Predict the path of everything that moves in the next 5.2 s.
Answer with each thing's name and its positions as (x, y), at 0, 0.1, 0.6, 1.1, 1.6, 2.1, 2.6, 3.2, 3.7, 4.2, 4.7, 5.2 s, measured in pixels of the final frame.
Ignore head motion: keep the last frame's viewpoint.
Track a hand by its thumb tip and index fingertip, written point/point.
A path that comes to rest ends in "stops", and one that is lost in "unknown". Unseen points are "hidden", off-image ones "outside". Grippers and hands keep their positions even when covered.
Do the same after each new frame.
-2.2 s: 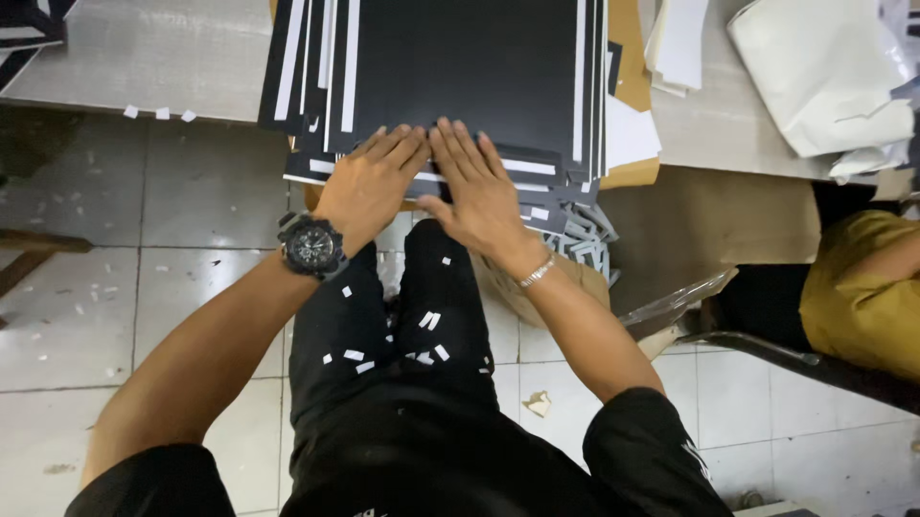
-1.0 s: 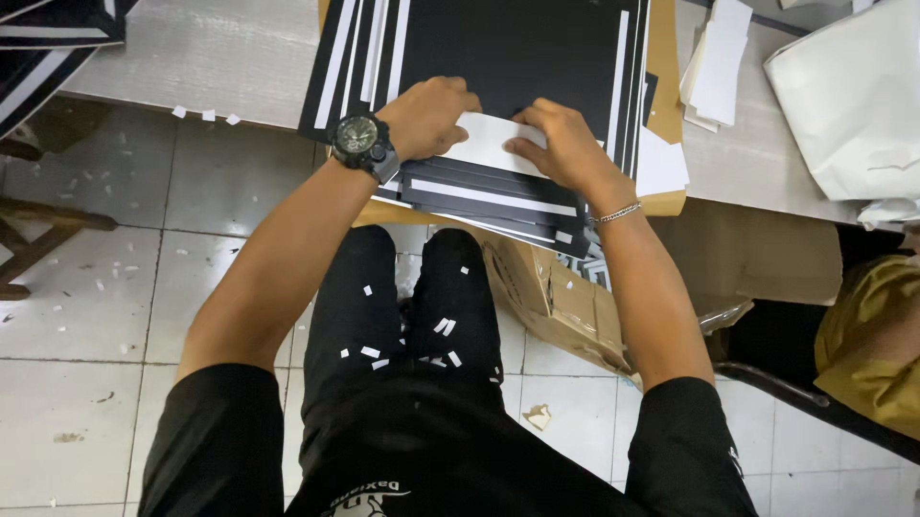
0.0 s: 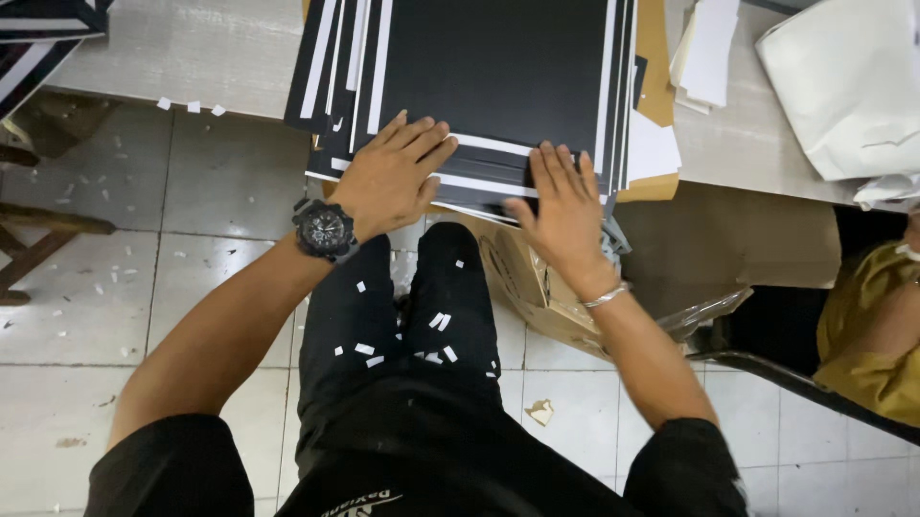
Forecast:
black cardboard box blank with white tape strips: (493, 60) (494, 57) (495, 62) (503, 42) (521, 42) (494, 89) (498, 75) (509, 66) stops
left hand: (441, 177)/(458, 140) (441, 180)/(456, 143) (456, 170)/(457, 137) (507, 131)/(525, 113) (366, 22)/(412, 21) (418, 187)/(420, 154) (417, 146)/(403, 126) (425, 126)/(440, 22) (434, 122)/(456, 87) (435, 117)/(449, 86) (446, 106)/(451, 80) (432, 142)/(471, 53)
right hand: (503, 198)/(532, 151) (465, 192)/(495, 133) (554, 186)/(568, 147) (657, 173)/(707, 141) (699, 146)/(666, 89) (550, 203)/(531, 181) (561, 172)/(560, 166) (543, 165)/(569, 123) (446, 194)/(459, 138) (549, 200)/(546, 166) (413, 197)/(421, 131) (497, 153)/(511, 87)

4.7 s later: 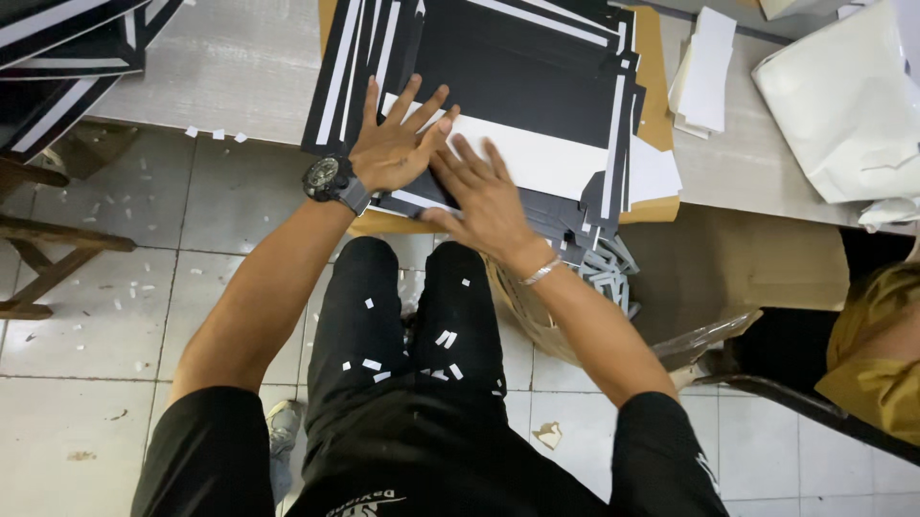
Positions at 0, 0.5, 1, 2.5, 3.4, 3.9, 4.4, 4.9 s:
left hand: (453, 129)/(458, 104) (439, 162)/(477, 80) (440, 163)/(448, 138) (437, 155)/(442, 162) (424, 199)/(449, 169) (426, 216)/(450, 165) (446, 139)/(456, 119) (444, 143)/(444, 147)
right hand: (421, 214)/(429, 152) (502, 173)/(515, 110) (501, 175)/(520, 159) (547, 179)/(548, 176) (462, 219)/(485, 164) (569, 218)/(589, 179) (504, 157)/(514, 136) (496, 161)/(510, 165)

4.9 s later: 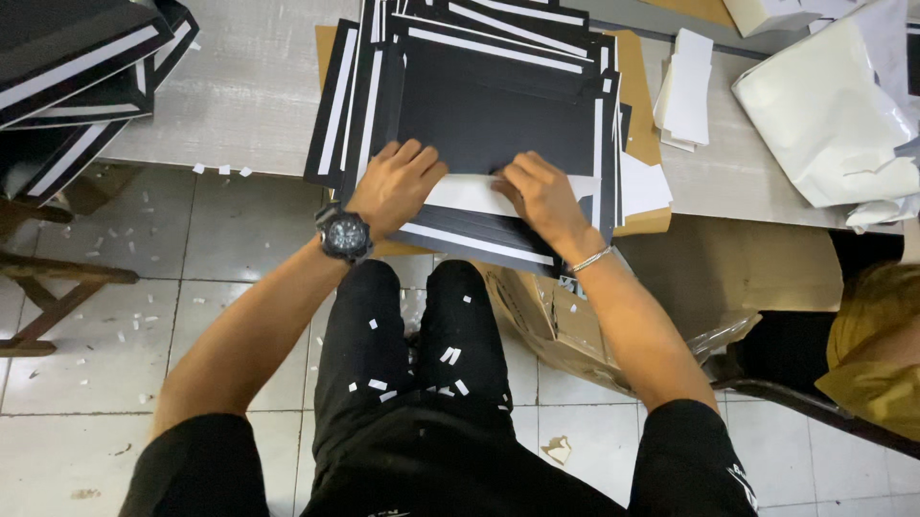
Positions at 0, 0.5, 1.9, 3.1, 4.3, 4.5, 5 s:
black cardboard box blank with white tape strips: (496, 118) (494, 121) (494, 134) (513, 161) (492, 151) (497, 142) (501, 132)
left hand: (438, 170)/(438, 173) (424, 184)/(442, 178) (401, 181)/(407, 161) (402, 133)/(335, 110) (433, 243)/(446, 228) (438, 221)/(438, 218) (453, 190)/(460, 160)
right hand: (488, 184)/(503, 188) (530, 186)/(537, 197) (581, 207)/(596, 190) (458, 374)/(447, 321) (527, 243)/(511, 233) (524, 235)/(534, 232) (492, 225)/(506, 164)

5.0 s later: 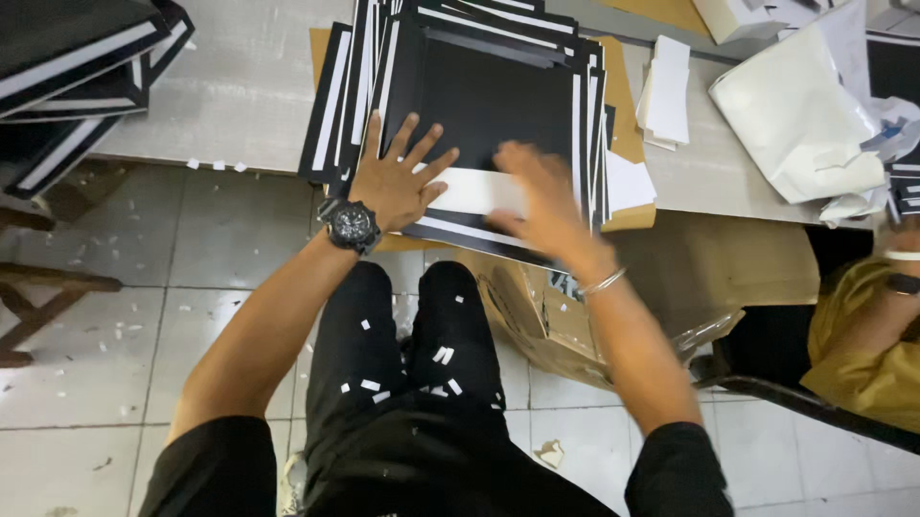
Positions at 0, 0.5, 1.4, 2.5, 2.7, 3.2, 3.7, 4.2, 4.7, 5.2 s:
black cardboard box blank with white tape strips: (492, 126) (496, 129) (495, 121) (501, 123) (503, 114) stops
left hand: (446, 183)/(452, 156) (440, 191)/(452, 154) (444, 156)/(454, 157) (448, 196)/(457, 152) (443, 183)/(462, 146) (442, 185)/(457, 158) (437, 169)/(454, 149) (445, 169)/(453, 170) (435, 217)/(447, 186) (427, 211)/(442, 185)
right hand: (484, 217)/(497, 157) (485, 239)/(474, 204) (432, 194)/(453, 160) (540, 211)/(560, 162) (503, 191)/(506, 138) (482, 200)/(481, 182) (506, 191)/(507, 177) (512, 191)/(521, 187) (513, 247)/(512, 204) (472, 230)/(486, 183)

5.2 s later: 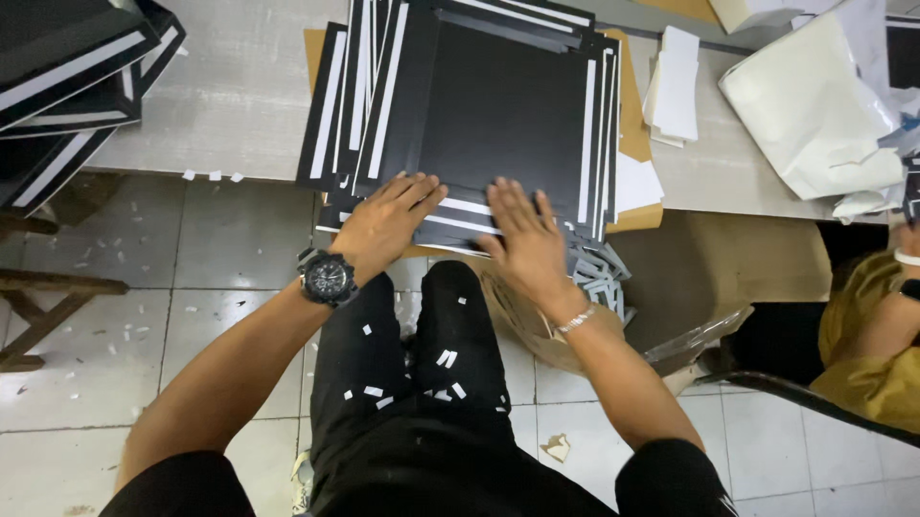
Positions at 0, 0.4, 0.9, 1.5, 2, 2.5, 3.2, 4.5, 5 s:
black cardboard box blank with white tape strips: (503, 112) (502, 115) (506, 113) (505, 111) (502, 108) (505, 113) (501, 113) (474, 145) (479, 133)
left hand: (428, 218)/(443, 191) (432, 223)/(447, 191) (445, 168)/(455, 157) (450, 170)/(447, 168) (425, 208)/(450, 190) (417, 219)/(449, 190) (487, 208)/(506, 184) (406, 224)/(417, 216) (433, 184)/(425, 160)
right hand: (475, 236)/(488, 188) (544, 233)/(543, 198) (492, 190)/(488, 165) (492, 188)/(502, 174) (504, 238)/(510, 196) (427, 232)/(455, 178) (640, 207)/(644, 173) (541, 246)/(523, 206) (538, 202)/(537, 190)

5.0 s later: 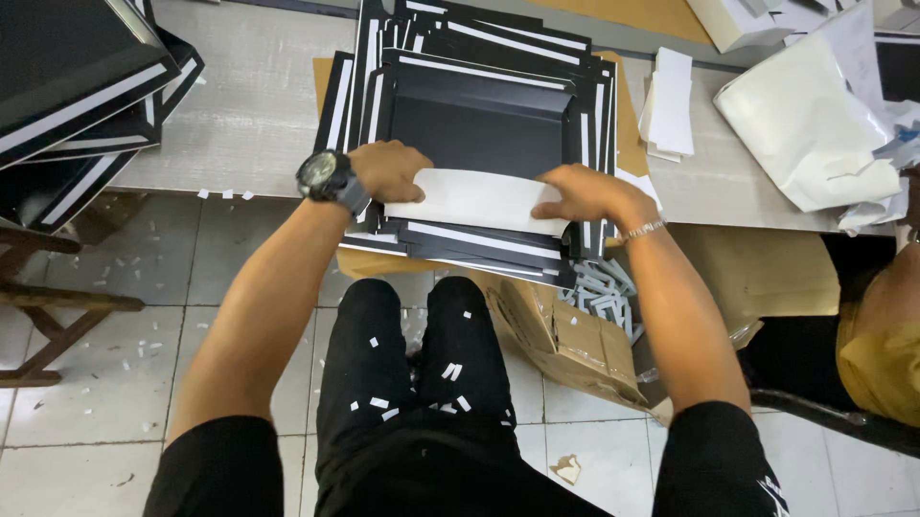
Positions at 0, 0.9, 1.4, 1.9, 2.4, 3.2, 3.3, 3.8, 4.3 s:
left hand: (434, 199)/(427, 176) (439, 178)/(447, 151) (436, 203)/(449, 155) (439, 204)/(439, 183) (431, 208)/(440, 203) (436, 200)/(443, 196) (434, 195)/(440, 193) (424, 220)/(446, 201) (433, 252)/(437, 200)
right hand: (536, 215)/(535, 203) (479, 238)/(480, 198) (528, 210)/(541, 193) (482, 212)/(492, 196) (486, 207)/(490, 206) (515, 208)/(518, 206) (518, 208)/(524, 203) (546, 234)/(538, 205) (414, 258)/(444, 195)

